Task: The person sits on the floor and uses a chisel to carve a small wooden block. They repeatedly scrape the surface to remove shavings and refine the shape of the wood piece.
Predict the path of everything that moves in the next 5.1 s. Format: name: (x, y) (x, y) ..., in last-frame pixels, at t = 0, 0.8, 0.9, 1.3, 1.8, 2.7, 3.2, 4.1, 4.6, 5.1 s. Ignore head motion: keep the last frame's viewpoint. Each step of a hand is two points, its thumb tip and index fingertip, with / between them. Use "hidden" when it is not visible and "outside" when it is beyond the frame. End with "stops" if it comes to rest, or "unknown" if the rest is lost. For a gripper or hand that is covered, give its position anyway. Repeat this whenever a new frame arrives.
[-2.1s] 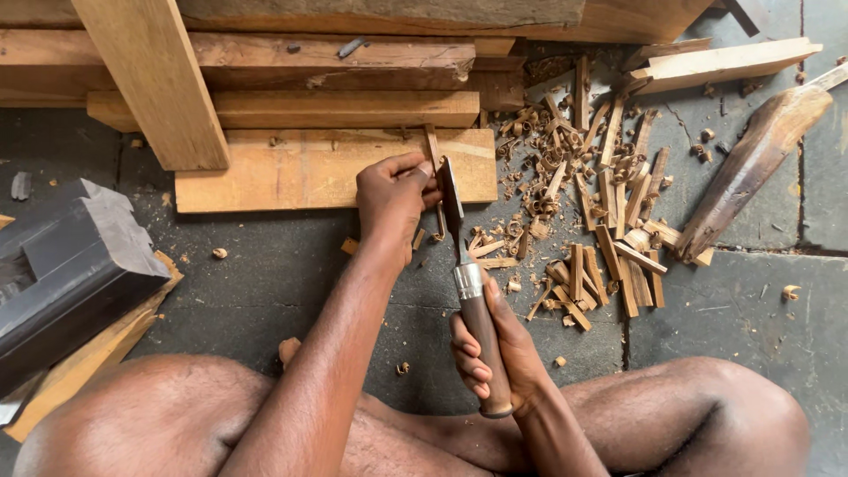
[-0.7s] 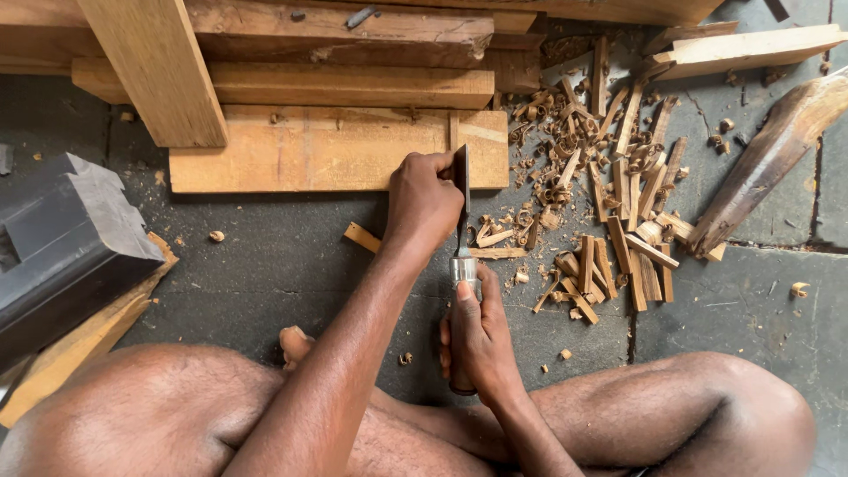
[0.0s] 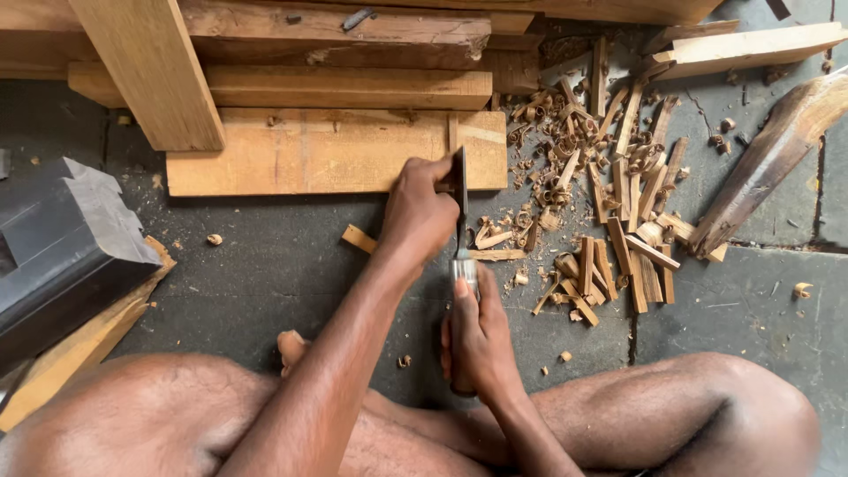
wide chisel with wooden handle: (464, 269) (467, 255) (466, 269) (469, 261) (472, 250) (473, 227) (476, 221) (525, 261) stops
small thin wooden strip: (453, 139) (457, 129) (455, 143) (457, 144) (459, 149) (458, 125) (462, 119) (441, 134) (430, 156) (433, 139)
left hand: (439, 213)/(445, 167) (446, 200)/(454, 169) (444, 216)/(450, 177) (446, 209)/(452, 175) (446, 203)/(453, 173) (450, 195)/(452, 161) (453, 194)/(458, 164) (440, 144)/(436, 139) (400, 133)/(405, 123) (413, 151)/(402, 149)
right hand: (460, 284)/(457, 267) (462, 269)/(456, 263) (459, 283)/(454, 274) (459, 273)/(456, 259) (461, 258)/(460, 246) (464, 240)/(471, 222) (473, 239)/(468, 235) (523, 269)/(507, 280) stops

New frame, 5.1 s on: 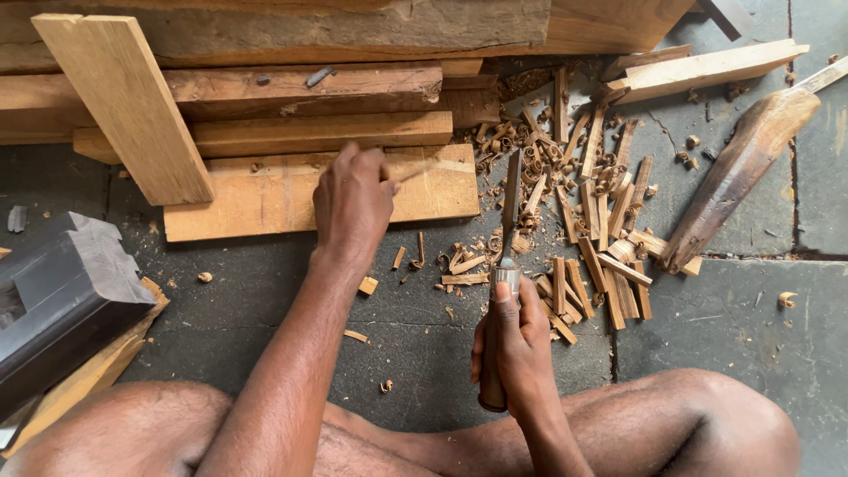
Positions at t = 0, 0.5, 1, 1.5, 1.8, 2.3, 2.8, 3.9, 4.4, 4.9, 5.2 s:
wide chisel with wooden handle: (505, 277) (479, 292) (461, 307) (454, 308) (454, 298) (442, 244) (497, 269) (450, 297) (445, 287) (445, 259) (447, 242)
left hand: (395, 186)/(385, 185) (404, 181)/(399, 187) (419, 178)/(399, 179) (440, 217)/(391, 166) (446, 225)/(366, 161) (424, 163)/(370, 151) (390, 176)/(406, 174) (430, 159)/(396, 167) (439, 220)/(381, 148) (442, 192)/(376, 158) (427, 169)/(376, 147)
right hand: (502, 285)/(491, 295) (469, 326)/(491, 287) (453, 342)/(473, 283) (449, 336)/(462, 279) (445, 320)/(456, 265) (438, 273)/(455, 222) (486, 294)/(513, 247) (444, 324)/(464, 273) (441, 311)/(458, 263) (440, 285)/(458, 236) (440, 265)/(467, 217)

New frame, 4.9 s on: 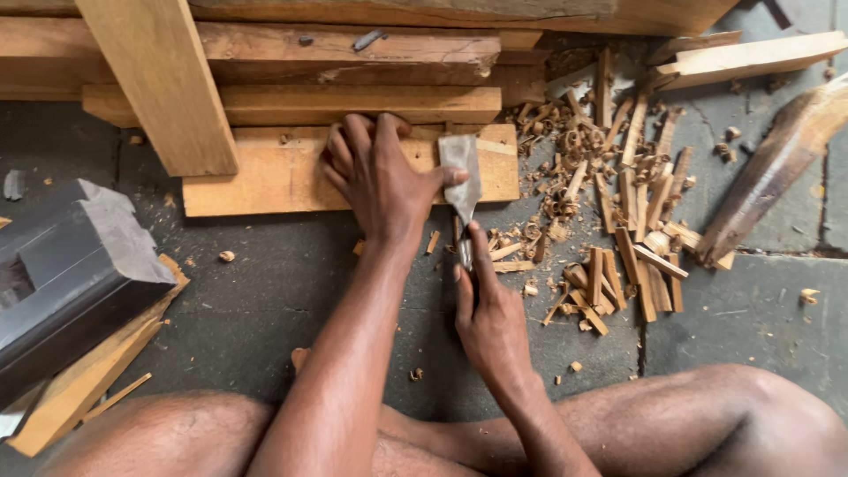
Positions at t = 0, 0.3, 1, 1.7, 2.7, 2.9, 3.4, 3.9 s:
wide chisel with wooden handle: (466, 248) (470, 230) (630, 252) (632, 253) (543, 260) (528, 262) (477, 294) (474, 291)
small thin wooden strip: (448, 130) hidden hidden (523, 117) (434, 150) (439, 139) (439, 150) (446, 152)
left hand: (466, 177)/(397, 137) (451, 150)/(397, 124) (525, 149)/(510, 141) (518, 135)/(508, 127) (433, 157)/(426, 152) (441, 149)/(429, 143) (450, 153)/(431, 148) (468, 210)/(424, 126)
right hand: (460, 275)/(481, 224) (465, 254)/(496, 204) (613, 270)/(652, 239) (622, 271)/(650, 234) (527, 283)/(561, 237) (512, 290)/(548, 242) (469, 319)/(491, 263) (469, 314)/(489, 260)

